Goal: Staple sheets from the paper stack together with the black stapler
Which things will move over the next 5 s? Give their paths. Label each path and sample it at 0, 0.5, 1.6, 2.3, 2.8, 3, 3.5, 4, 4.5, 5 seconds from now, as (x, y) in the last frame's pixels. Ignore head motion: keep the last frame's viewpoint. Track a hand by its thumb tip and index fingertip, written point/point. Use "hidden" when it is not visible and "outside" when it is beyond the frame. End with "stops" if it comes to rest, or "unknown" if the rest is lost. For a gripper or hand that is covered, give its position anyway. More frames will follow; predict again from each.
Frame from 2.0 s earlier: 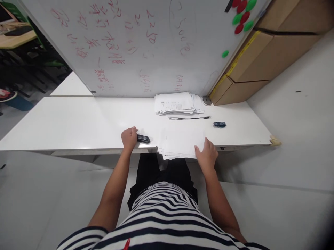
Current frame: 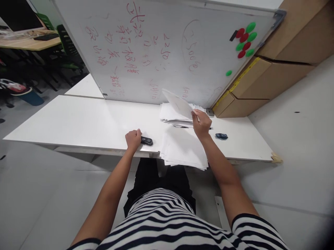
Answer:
printed paper sheets: (179, 105) (188, 128) (183, 138) (176, 126) (180, 128) (183, 129) (187, 136) (185, 137) (185, 141) (173, 151)
left hand: (139, 130)/(143, 136) (153, 129)/(150, 121) (177, 136)/(176, 134) (171, 131)/(170, 129) (172, 135)/(173, 137) (167, 133)/(168, 140) (158, 129)/(159, 133) (158, 130)/(159, 132) (154, 138)/(155, 134) (148, 144)/(147, 139)
right hand: (194, 113)/(192, 112) (205, 131)/(202, 137) (191, 143)/(188, 140) (188, 145)/(187, 145) (187, 147)/(186, 153) (189, 148)/(188, 154) (192, 155)/(191, 158) (191, 155)/(190, 154) (195, 156)/(193, 155) (187, 159)/(184, 156)

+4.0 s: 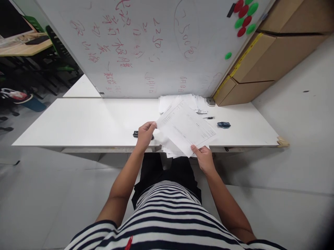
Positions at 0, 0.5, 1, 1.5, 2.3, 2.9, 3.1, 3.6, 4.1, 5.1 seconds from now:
printed paper sheets: (185, 128) (184, 132) (174, 143) (172, 147) (168, 148) (167, 145) (168, 147) (169, 147) (182, 141) (192, 135)
left hand: (155, 123)/(157, 126) (154, 132)/(154, 128) (148, 139)/(147, 134) (148, 141)/(148, 136) (149, 138)/(152, 134) (165, 130)/(163, 125) (165, 130)/(164, 125) (147, 124)/(148, 125) stops
right hand: (192, 146)/(191, 145) (196, 146)/(194, 146) (188, 150)/(185, 147) (185, 153)/(182, 151) (180, 155)/(178, 152) (181, 154)/(178, 155) (180, 154)/(177, 154) (182, 152)/(178, 148) (200, 149)/(197, 146) (205, 144)/(204, 144)

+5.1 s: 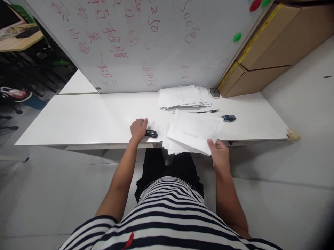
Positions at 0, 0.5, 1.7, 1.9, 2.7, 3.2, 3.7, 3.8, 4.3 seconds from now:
printed paper sheets: (194, 132) (191, 137) (188, 139) stops
left hand: (146, 119)/(147, 123) (146, 120)/(146, 122) (140, 122)/(144, 128) (141, 121)/(142, 130) stops
right hand: (208, 140)/(207, 140) (205, 139)/(207, 139) (191, 129)/(191, 127) (178, 112)/(176, 103) (173, 105)/(172, 104) (174, 105)/(172, 105) (173, 106)/(172, 105) (173, 105)/(172, 105) (175, 103)/(173, 105)

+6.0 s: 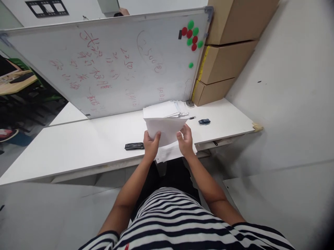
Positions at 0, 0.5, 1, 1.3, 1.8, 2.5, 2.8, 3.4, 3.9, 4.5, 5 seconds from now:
printed paper sheets: (176, 149) (176, 149) (176, 149) (176, 146) (165, 142) stops
white paper sheets: (166, 130) (164, 138) (115, 150) (117, 155) (134, 147) (160, 139) (170, 137) (169, 137) (170, 142) (169, 144) (159, 151)
left hand: (159, 131)/(155, 130) (157, 134)/(156, 132) (113, 153)/(114, 148) (112, 158)/(113, 153) (128, 149)/(130, 147) (154, 145)/(153, 138) (165, 147)/(167, 138) (152, 143)/(152, 139) (157, 144)/(155, 142) (138, 147)/(138, 142) (137, 148)/(138, 144)
right hand: (180, 131)/(180, 123) (174, 137)/(177, 129) (198, 157)/(194, 157) (187, 150)/(176, 149) (175, 155)/(169, 158) (174, 160)/(174, 148) (179, 153)/(176, 145) (177, 140)/(178, 137) (176, 144)/(176, 143) (176, 147)/(176, 146) (166, 152)/(167, 150)

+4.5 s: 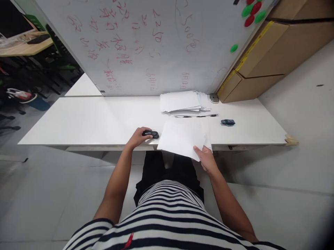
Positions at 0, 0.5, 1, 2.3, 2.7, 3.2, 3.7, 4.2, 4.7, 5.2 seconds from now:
white paper sheets: (183, 139) (168, 144) (167, 148) (196, 137) (196, 137) (185, 135) (185, 143) stops
left hand: (152, 136)/(152, 131) (151, 138)/(152, 133) (163, 127)/(160, 124) (153, 133)/(149, 129) stops
right hand: (194, 146)/(192, 144) (182, 148)/(181, 145) (180, 154)/(179, 150) (209, 147)/(208, 146) (209, 144)/(208, 144) (199, 137)/(207, 127) (176, 112)/(175, 106) (175, 111)/(175, 109) (173, 112)/(175, 110) (175, 108)/(175, 110)

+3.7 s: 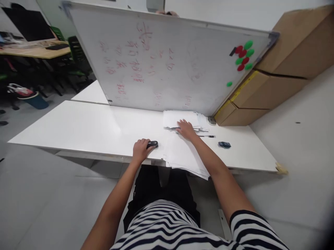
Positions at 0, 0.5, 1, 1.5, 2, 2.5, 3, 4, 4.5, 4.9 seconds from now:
white paper sheets: hidden hidden hidden (181, 120) (188, 111) (185, 144) (187, 149) (184, 149) (184, 151) (184, 152)
left hand: (154, 146)/(150, 142) (153, 147)/(150, 143) (153, 146)/(150, 143) (154, 146)/(150, 143) (149, 143)/(143, 136) (178, 149)/(176, 145) (177, 149)/(175, 147) (169, 141)/(167, 145) (169, 141)/(169, 143) (168, 141)/(169, 142)
right hand: (178, 129)/(178, 123) (178, 128)/(177, 125) (175, 128)/(177, 127) (177, 125)/(177, 126) (202, 119)/(197, 126) (210, 154)/(207, 152) (203, 155)/(201, 151) (199, 155)/(201, 162) (200, 158)/(200, 162) (198, 158)/(197, 159)

